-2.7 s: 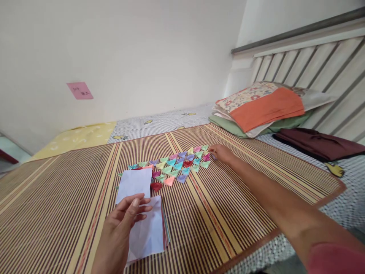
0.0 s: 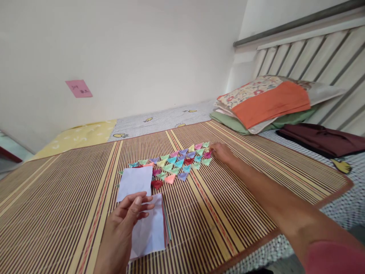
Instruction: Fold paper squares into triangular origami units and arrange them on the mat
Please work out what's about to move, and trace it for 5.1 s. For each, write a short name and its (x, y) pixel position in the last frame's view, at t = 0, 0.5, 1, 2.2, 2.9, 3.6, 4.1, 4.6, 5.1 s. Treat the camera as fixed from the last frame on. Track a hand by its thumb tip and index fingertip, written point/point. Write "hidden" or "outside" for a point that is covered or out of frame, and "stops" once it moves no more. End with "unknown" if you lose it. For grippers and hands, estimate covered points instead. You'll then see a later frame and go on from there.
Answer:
left hand: (142, 194)/(146, 195) (142, 195)/(146, 195) (142, 194)/(145, 195) (142, 194)/(145, 195) (148, 195)/(150, 196) (147, 195)/(150, 196) (148, 195)/(150, 196) (102, 201)/(106, 198) (59, 223)/(62, 218)
right hand: (209, 151)/(209, 147) (211, 149)/(211, 145) (209, 151)/(209, 147) (216, 147)/(218, 144) unknown

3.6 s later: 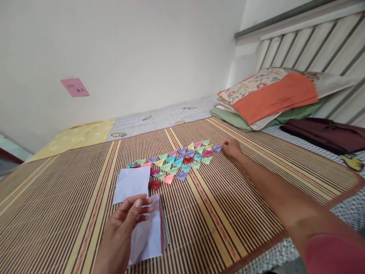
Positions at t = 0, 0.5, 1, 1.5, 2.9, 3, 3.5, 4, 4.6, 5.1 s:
lavender paper square: (132, 183) (132, 183) (132, 183) (132, 183) (125, 181) (126, 184) (145, 202) (153, 204) (164, 194) (142, 198)
left hand: (142, 199)/(147, 198) (143, 198)/(147, 199) (92, 207)/(98, 202) (49, 230)/(51, 225) (60, 221)/(68, 213) (73, 217)/(83, 202) (122, 208)/(123, 217) (128, 206)/(134, 206) (144, 206)/(151, 205) (138, 198)/(139, 187)
right hand: (218, 144)/(220, 141) (218, 144)/(220, 141) (221, 142)/(220, 142) outside/(135, 248) (132, 162)/(130, 164) (140, 163)/(141, 164) (154, 194)/(153, 191) (169, 184)/(178, 200) (172, 184)/(180, 203) (163, 188)/(164, 179)

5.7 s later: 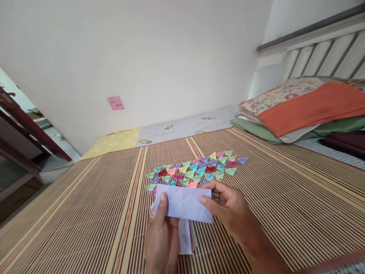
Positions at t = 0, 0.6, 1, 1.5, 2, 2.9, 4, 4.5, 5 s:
lavender paper square: (184, 203) (182, 198) (182, 196) (177, 198) (180, 200) (180, 192) (174, 191) (191, 197) (204, 230)
left hand: (166, 192)/(170, 187) (184, 193)/(181, 187) (186, 196)/(187, 198) (182, 197)/(178, 201) (184, 198)/(180, 206) (190, 197)/(191, 202) (180, 195)/(173, 198) (192, 200)/(187, 202) (192, 200)/(201, 212)
right hand: (199, 197)/(200, 197) (203, 190)/(202, 186) (203, 190)/(204, 187) (209, 200)/(197, 187) (203, 213)/(186, 205) (199, 194)/(204, 205) (199, 197)/(205, 211) (198, 201)/(201, 209) (213, 210)/(205, 215)

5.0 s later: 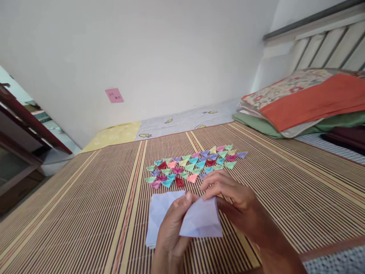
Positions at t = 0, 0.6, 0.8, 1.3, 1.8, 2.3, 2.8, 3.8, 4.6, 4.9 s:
lavender paper square: (202, 218) (186, 193) (184, 195) (183, 189) (183, 188) (182, 190) (182, 190) (185, 193) (195, 209) (199, 195)
left hand: (191, 191)/(200, 203) (182, 190)/(182, 195) (179, 188)/(182, 187) (188, 192)/(191, 187) (191, 190)/(190, 186) (191, 190)/(192, 188) (188, 189)/(188, 186) (194, 190)/(198, 198) (188, 192)/(187, 202) (203, 198)/(201, 203)
right hand: (212, 200)/(204, 205) (206, 196)/(190, 191) (196, 202)/(188, 208) (193, 189)/(198, 200) (197, 186)/(202, 195) (200, 182)/(203, 192) (205, 179)/(208, 186) (204, 184)/(214, 199) (197, 197)/(202, 210) (203, 189)/(210, 202)

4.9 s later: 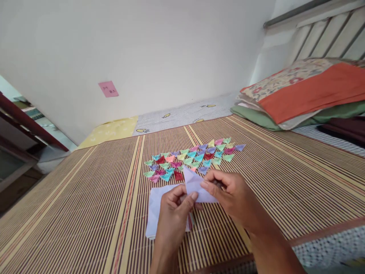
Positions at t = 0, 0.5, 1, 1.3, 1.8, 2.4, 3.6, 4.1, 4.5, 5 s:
lavender paper square: (197, 188) (200, 194) (194, 194) (194, 190) (194, 194) (187, 197) (178, 187) (181, 188) stops
left hand: (201, 191)/(199, 196) (197, 187)/(198, 195) (180, 181)/(179, 176) (180, 180)/(182, 177) (184, 182)/(191, 193) (182, 181)/(182, 186) (178, 180)/(176, 178) (183, 181)/(178, 180) (183, 179)/(181, 181) (185, 182)/(183, 180)
right hand: (201, 181)/(208, 194) (202, 178)/(204, 189) (192, 194)/(195, 192) (191, 189)/(194, 192) (192, 187)/(183, 183) (195, 182)/(183, 175) (188, 182)/(193, 193) (189, 181)/(192, 192) (189, 185)/(193, 191) (189, 191)/(192, 189)

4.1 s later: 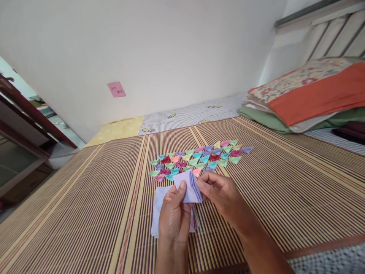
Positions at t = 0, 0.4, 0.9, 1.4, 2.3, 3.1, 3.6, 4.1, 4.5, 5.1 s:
lavender paper square: (188, 187) (190, 187) (188, 188) (192, 189) (197, 201) (195, 184) (196, 191) (195, 190) stops
left hand: (191, 180)/(185, 180) (190, 179)/(188, 180) (192, 182)/(190, 180) (196, 183)/(194, 181) (188, 181)/(186, 201) (188, 181)/(184, 171) (190, 186)/(194, 182) (193, 201)/(191, 182) (188, 195)/(188, 185) (188, 190)/(189, 189)
right hand: (196, 181)/(199, 192) (196, 185)/(200, 191) (195, 191)/(199, 189) (197, 181)/(206, 193) (195, 189)/(209, 203) (196, 186)/(198, 192) (199, 178)/(196, 176) (206, 180)/(196, 178) (205, 190)/(197, 181) (202, 196)/(194, 182)

